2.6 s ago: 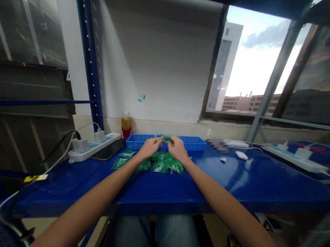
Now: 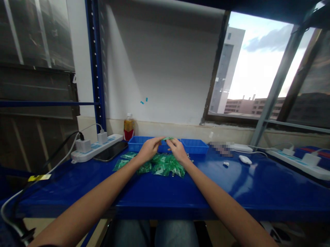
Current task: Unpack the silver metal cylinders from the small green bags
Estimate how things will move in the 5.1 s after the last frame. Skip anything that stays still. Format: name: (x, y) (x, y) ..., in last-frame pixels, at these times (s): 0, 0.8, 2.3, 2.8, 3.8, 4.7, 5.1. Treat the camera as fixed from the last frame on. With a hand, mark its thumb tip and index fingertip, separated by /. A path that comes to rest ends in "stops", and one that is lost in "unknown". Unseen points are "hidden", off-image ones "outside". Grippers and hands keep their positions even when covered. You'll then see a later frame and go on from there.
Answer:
small green plastic bag: (167, 139) (162, 143) (136, 132) (142, 137) hidden hidden hidden
small green plastic bag: hidden hidden hidden hidden (160, 159) (165, 143) (163, 143)
left hand: (160, 143)/(165, 140) (161, 137)/(162, 143) (134, 130)/(136, 134) (140, 131)/(141, 137) (160, 156)/(159, 155) (163, 144)/(160, 145) (161, 143)/(162, 142)
right hand: (167, 141)/(164, 142) (166, 147)/(163, 139) (168, 148)/(166, 146) (169, 148)/(167, 146) (164, 154)/(164, 156) (169, 142)/(170, 143) (167, 138)/(169, 141)

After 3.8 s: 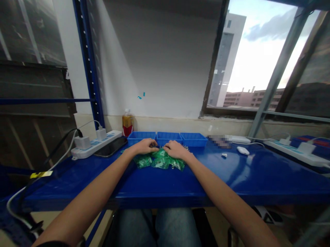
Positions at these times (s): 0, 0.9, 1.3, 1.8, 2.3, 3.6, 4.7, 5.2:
small green plastic bag: (159, 152) (164, 137) (162, 137) (165, 134) (164, 138) (163, 139) stops
left hand: (159, 150)/(158, 149) (162, 138)/(159, 139) (160, 138)/(161, 136) (160, 135)/(159, 135) (165, 143)/(164, 145) (162, 143)/(161, 145) (160, 138)/(160, 144) (157, 141)/(160, 141)
right hand: (164, 148)/(164, 150) (167, 136)/(169, 137) (166, 132)/(168, 135) (168, 138)/(167, 135) (169, 141)/(167, 139) (165, 140)/(164, 141) (167, 143)/(160, 139) (166, 141)/(166, 134)

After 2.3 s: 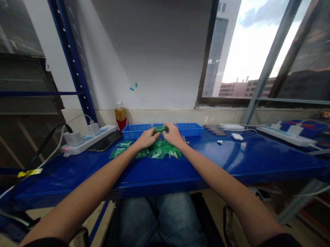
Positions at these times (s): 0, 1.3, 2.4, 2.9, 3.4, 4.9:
left hand: (161, 133)/(159, 136) (158, 133)/(156, 136) (155, 128)/(155, 135) (153, 133)/(156, 132) (154, 127)/(154, 137) (156, 125)/(159, 131)
right hand: (165, 132)/(162, 129) (160, 131)/(159, 132) (163, 133)/(155, 130) (162, 131)/(162, 125) (162, 131)/(162, 131) (162, 128)/(157, 129)

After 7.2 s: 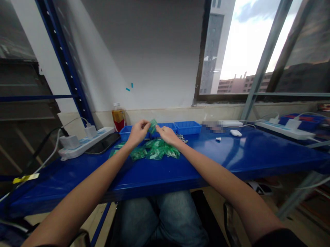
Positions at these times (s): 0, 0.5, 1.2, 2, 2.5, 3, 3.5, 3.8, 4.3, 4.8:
left hand: (151, 124)/(151, 127) (159, 135)/(159, 134) (154, 126)/(154, 131) (153, 127)/(154, 127) (151, 123)/(152, 128) (153, 126)/(150, 125) (149, 122)/(151, 122) (151, 127)/(154, 127) (152, 124)/(151, 128) (153, 125)/(151, 126)
right hand: (155, 126)/(156, 137) (155, 128)/(161, 138) (156, 132)/(151, 127) (158, 127)/(159, 128) (161, 128)/(158, 127) (163, 119)/(160, 131) (158, 121)/(157, 130) (159, 124)/(161, 125) (160, 131)/(155, 130) (159, 121)/(158, 134)

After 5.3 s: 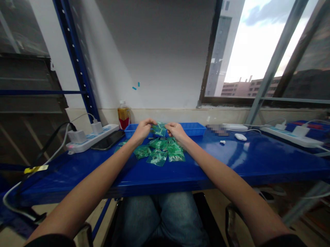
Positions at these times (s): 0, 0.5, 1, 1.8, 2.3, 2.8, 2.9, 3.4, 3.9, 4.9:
small green plastic bag: (159, 129) (159, 127) (158, 121) (160, 126) (159, 123) (163, 125) (162, 125) (158, 128) (164, 126) (160, 124)
left hand: (153, 127)/(156, 126) (155, 121)/(157, 131) (158, 126)/(156, 125) (151, 129)/(157, 127) (156, 119)/(156, 126) (158, 128)/(160, 127) (157, 129)/(161, 127) (157, 124)/(156, 130) (165, 133)/(165, 133) (160, 126)/(160, 128)

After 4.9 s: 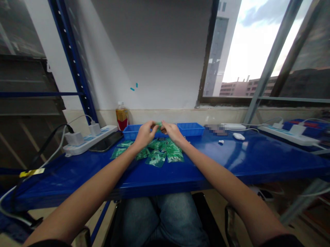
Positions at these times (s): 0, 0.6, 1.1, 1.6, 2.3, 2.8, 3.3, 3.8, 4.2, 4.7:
small green plastic bag: (159, 125) (157, 129) (144, 120) hidden hidden hidden hidden hidden hidden hidden
small green plastic bag: hidden hidden (153, 145) (153, 145) (150, 146) (152, 136) (155, 129) (161, 127) (155, 130) (160, 128)
left hand: (159, 127)/(158, 129) (155, 123)/(157, 134) (141, 120)/(142, 123) (148, 140)/(157, 139) (146, 145)/(154, 145) (147, 131)/(147, 131) (147, 128)/(151, 126) (150, 126)/(153, 125) (154, 125)/(153, 134) (156, 130)/(155, 130)
right hand: (161, 122)/(161, 131) (161, 131)/(159, 131) (162, 132)/(162, 126) (159, 139)/(159, 136) (159, 140)/(159, 139) (157, 135)/(158, 138) (160, 124)/(157, 130) (165, 127)/(165, 122) (162, 132)/(157, 133) (164, 124)/(162, 133)

